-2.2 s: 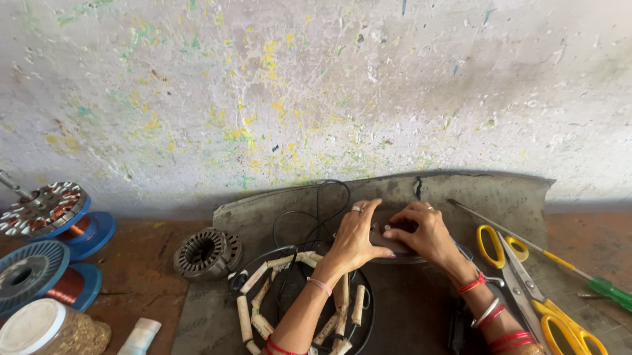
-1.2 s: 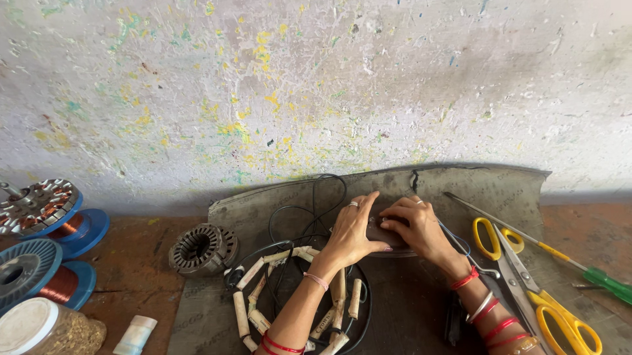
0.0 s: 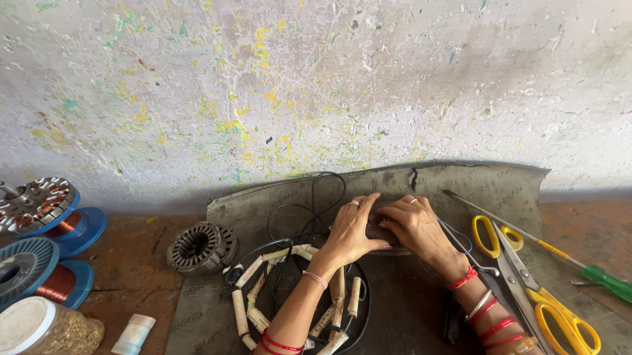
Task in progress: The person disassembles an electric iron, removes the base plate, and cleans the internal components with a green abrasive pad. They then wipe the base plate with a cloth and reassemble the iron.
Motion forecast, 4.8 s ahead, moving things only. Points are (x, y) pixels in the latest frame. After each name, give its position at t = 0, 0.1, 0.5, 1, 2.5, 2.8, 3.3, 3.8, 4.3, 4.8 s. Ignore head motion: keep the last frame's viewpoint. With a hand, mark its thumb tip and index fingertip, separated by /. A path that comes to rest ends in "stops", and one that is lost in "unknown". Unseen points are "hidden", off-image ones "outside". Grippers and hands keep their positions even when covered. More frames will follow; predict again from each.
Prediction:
rusty iron cover with blue wire: (385, 232) (386, 233) (388, 229) (392, 224) (383, 214) (401, 200) (426, 194) (440, 195) (452, 192) (470, 184)
iron soleplate with heating element: (391, 252) (391, 252) (391, 252) (391, 252) (391, 252) (391, 252) (391, 252) (391, 252) (391, 252) (386, 231)
small metal bolt: hidden hidden (390, 211) (443, 196) (452, 219) stops
left hand: (387, 248)/(375, 194) (387, 248)/(376, 194) (388, 247)/(374, 201) (383, 254)/(370, 194) (375, 222)/(353, 172) (361, 203)/(354, 179) (351, 206)/(355, 188) (348, 208)/(354, 192) (376, 243)/(360, 193) (375, 262)/(361, 197)
right hand: (384, 224)/(382, 212) (384, 225)/(381, 211) (390, 217)/(390, 198) (448, 191)/(453, 184) (392, 250)/(392, 188) (405, 234)/(411, 178) (425, 226)/(431, 171) (443, 223)/(447, 171) (457, 212)/(446, 184) (492, 192)/(468, 177)

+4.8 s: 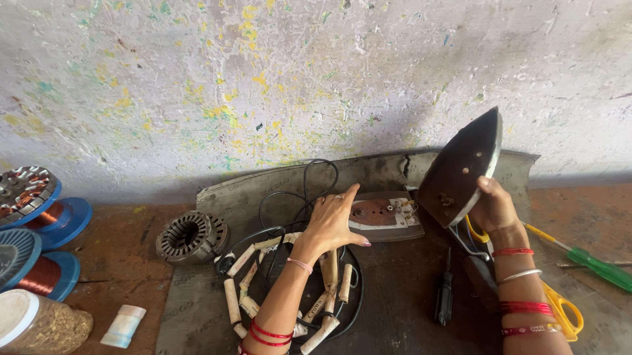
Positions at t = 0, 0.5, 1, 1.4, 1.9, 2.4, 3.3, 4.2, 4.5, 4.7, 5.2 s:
rusty iron cover with blue wire: (461, 172) (467, 167) (462, 169) (459, 170) (418, 194) (379, 232) (383, 244) stops
iron soleplate with heating element: (377, 216) (375, 219) (372, 212) (344, 200) (341, 202) (335, 200) stops
green abrasive pad: hidden hidden hidden hidden hidden hidden hidden (479, 253) (419, 204) (375, 227) (385, 223)
coiled black cord with beige sleeves: (290, 284) (290, 284) (291, 283) (281, 275) (279, 279) (274, 280) (274, 280) (274, 280) (274, 280) (274, 280) (264, 280)
left hand: (367, 249)/(354, 185) (374, 249)/(355, 184) (366, 242)/(342, 190) (334, 226)/(313, 181) (327, 237)/(303, 172) (321, 231)/(302, 177) (311, 193)/(304, 192) (338, 206)/(333, 191) (358, 248)/(340, 229) (352, 266)/(345, 223) (320, 269)/(317, 249)
right hand: (482, 179)/(460, 165) (504, 164)/(482, 151) (498, 167)/(473, 156) (496, 170)/(468, 158) (437, 213)/(423, 175) (390, 265)/(373, 202) (461, 183)/(462, 174) (482, 260)/(477, 241) (433, 201)/(423, 194) (374, 223)/(366, 216) (387, 228)/(387, 215)

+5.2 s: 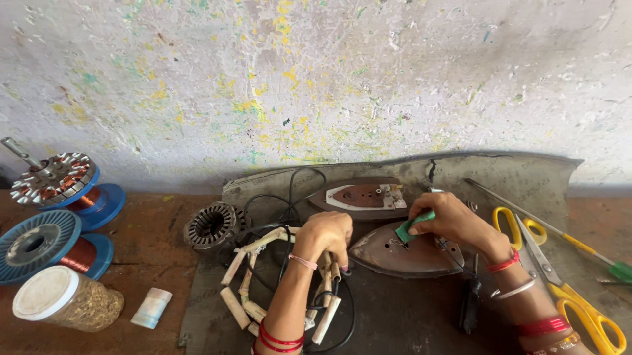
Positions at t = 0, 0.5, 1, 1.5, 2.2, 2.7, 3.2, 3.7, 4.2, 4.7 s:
green abrasive pad: (412, 227) (405, 234) (412, 223) (393, 220) (397, 217) (400, 216) (411, 233) (405, 244) (408, 232) (383, 242)
left hand: (342, 269)/(339, 248) (360, 267)/(348, 238) (366, 261)/(350, 239) (390, 231)/(386, 203) (406, 269)/(395, 229) (401, 280)/(396, 237) (398, 275)/(393, 226) (392, 270)/(388, 209) (393, 273)/(384, 197) (380, 270)/(368, 199)
right hand: (413, 232)/(414, 218) (408, 235)/(412, 224) (415, 224)/(421, 214) (405, 220)/(413, 213) (408, 247)/(404, 224) (408, 257)/(403, 229) (407, 258)/(402, 225) (398, 274)/(396, 229) (395, 253)/(399, 227) (377, 263)/(380, 234)

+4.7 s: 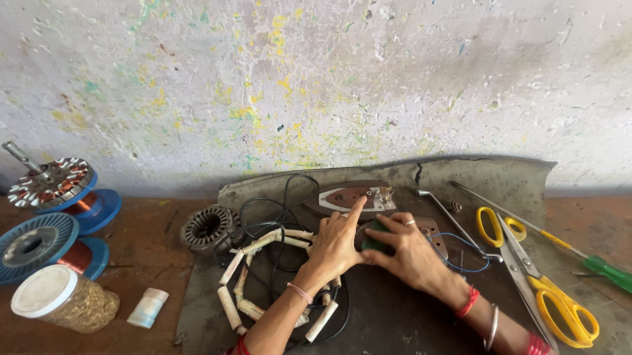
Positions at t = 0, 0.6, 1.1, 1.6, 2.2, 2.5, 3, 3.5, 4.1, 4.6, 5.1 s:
green abrasive pad: (375, 237) (386, 237) (394, 238) (393, 214) (382, 229) (384, 227) (386, 223) (408, 206) (382, 220) (373, 228) (379, 230)
left hand: (373, 263)/(360, 196) (371, 264)/(363, 197) (370, 262)/(363, 198) (371, 265)/(365, 201) (372, 262)/(367, 201) (372, 263)/(367, 202) (372, 262)/(367, 202) (372, 262)/(367, 203) (373, 262)/(367, 201) (373, 258)/(377, 202) (373, 259)/(373, 198)
right hand: (369, 257)/(372, 229) (381, 258)/(381, 231) (394, 250)/(395, 217) (403, 225)/(400, 216) (387, 242)/(380, 229) (389, 237)/(386, 225) (393, 233)/(391, 221) (406, 219)/(407, 203) (394, 239)/(387, 221) (393, 250)/(374, 231) (410, 252)/(385, 233)

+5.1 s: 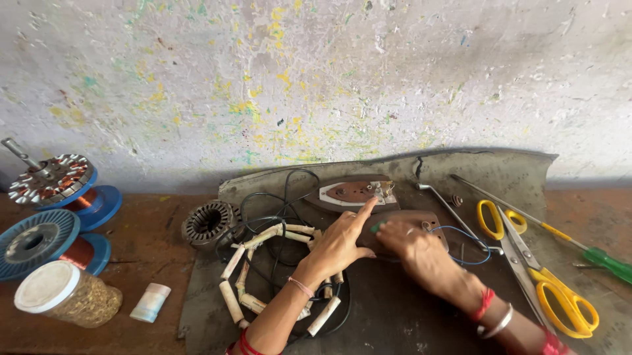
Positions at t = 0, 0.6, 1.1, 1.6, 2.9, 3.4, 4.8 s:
green abrasive pad: (377, 228) (382, 233) (392, 219) (399, 234) (396, 229) (393, 217) (390, 199)
left hand: (371, 256)/(372, 196) (371, 257)/(372, 198) (369, 258)/(375, 202) (369, 256)/(373, 224) (372, 261)/(380, 227) (375, 259)/(379, 216) (383, 245)/(371, 193)
right hand: (409, 250)/(384, 230) (411, 250)/(386, 232) (410, 240)/(399, 227) (412, 251)/(403, 238) (408, 245)/(401, 233) (407, 236)/(399, 223) (400, 213)/(396, 204)

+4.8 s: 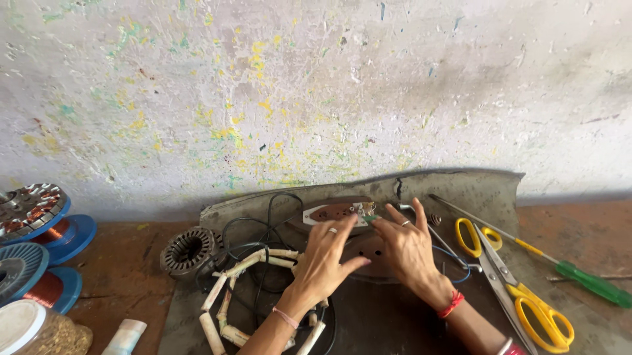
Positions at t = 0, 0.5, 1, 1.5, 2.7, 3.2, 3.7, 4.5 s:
green abrasive pad: (371, 219) (369, 224) (374, 230) (350, 246) (358, 236) (361, 235) (352, 250) (378, 257)
left hand: (365, 264)/(353, 214) (346, 244)/(340, 214) (356, 277)/(342, 217) (353, 278)/(341, 217) (354, 277)/(338, 212) (353, 277)/(339, 215) stops
right hand: (381, 232)/(377, 224) (390, 238)/(376, 228) (385, 246)/(376, 234) (369, 263)/(356, 252) (379, 251)/(364, 241) (379, 248)/(364, 242) (375, 263)/(357, 254) (408, 276)/(383, 263)

